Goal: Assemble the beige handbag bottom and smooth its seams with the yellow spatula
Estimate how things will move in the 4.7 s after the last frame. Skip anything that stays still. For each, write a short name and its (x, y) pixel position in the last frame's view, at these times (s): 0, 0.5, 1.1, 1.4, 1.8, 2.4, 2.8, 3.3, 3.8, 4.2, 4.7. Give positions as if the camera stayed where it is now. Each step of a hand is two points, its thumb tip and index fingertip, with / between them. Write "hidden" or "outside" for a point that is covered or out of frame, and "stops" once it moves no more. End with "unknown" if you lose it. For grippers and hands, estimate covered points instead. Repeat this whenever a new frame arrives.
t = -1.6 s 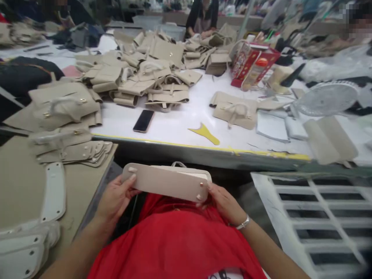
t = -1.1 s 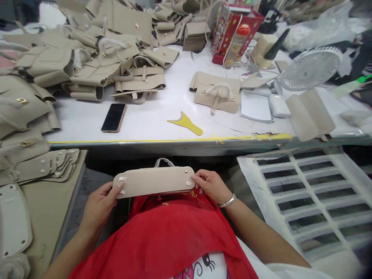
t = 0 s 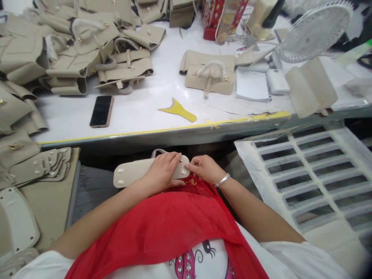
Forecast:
beige oval bottom panel with studs: (145, 171) (146, 170) (157, 169) (149, 171) (148, 171) (147, 172) (144, 173) (150, 167) (147, 168) (150, 168) (138, 175)
left hand: (182, 183)/(181, 156) (183, 178)/(182, 159) (138, 171)/(131, 160) (109, 176)/(110, 181) (110, 175)/(111, 181) (111, 175)/(110, 182) (112, 176)/(110, 182) (110, 175)/(111, 181) (109, 175)/(109, 182) (112, 176)/(109, 177) (112, 175)/(109, 159)
right hand: (186, 166)/(191, 173) (186, 166)/(192, 172) (183, 166)/(191, 173) (180, 167)/(190, 174) (177, 167)/(187, 173) (176, 168)/(186, 174) (167, 166)/(179, 164) (118, 187)/(118, 165) stops

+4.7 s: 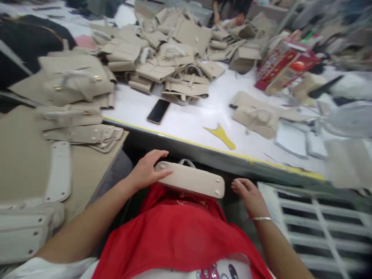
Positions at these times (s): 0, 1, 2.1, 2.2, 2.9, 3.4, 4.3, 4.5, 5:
beige oval bottom panel with studs: (191, 179) (188, 178) (198, 178) (196, 177) (178, 175) (190, 180) (189, 178) (190, 178) (184, 178)
beige handbag body with wrapped handle: (187, 164) (187, 164) (187, 164) (187, 164) (187, 164) (187, 164) (187, 164) (186, 189) (182, 187)
left hand: (170, 170)/(169, 154) (219, 199)/(223, 180) (158, 168)/(153, 173) (158, 167)/(153, 172) (158, 169)/(153, 166) (184, 192)/(184, 167) (180, 175)/(180, 165) (166, 172)/(170, 162) (170, 176)/(174, 165)

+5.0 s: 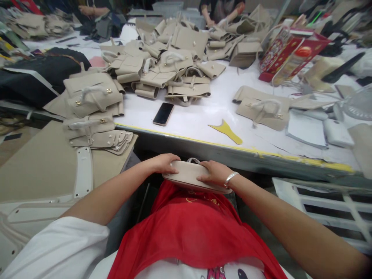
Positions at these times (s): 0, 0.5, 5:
beige oval bottom panel with studs: (191, 174) (198, 175) hidden
beige handbag body with wrapped handle: (191, 185) (193, 185) (150, 157)
left hand: (177, 172)/(180, 163) (188, 178)/(188, 166) (104, 172)/(111, 157)
right hand: (199, 178)/(201, 167) (209, 182)/(215, 172) (132, 188)/(130, 181)

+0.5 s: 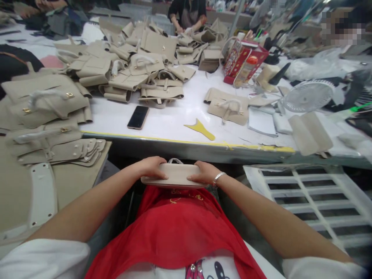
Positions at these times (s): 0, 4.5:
beige handbag body with wrapped handle: (176, 184) (127, 164)
left hand: (167, 178)/(167, 166) (65, 188)/(74, 169)
right hand: (187, 179)/(193, 169) (102, 200)/(101, 192)

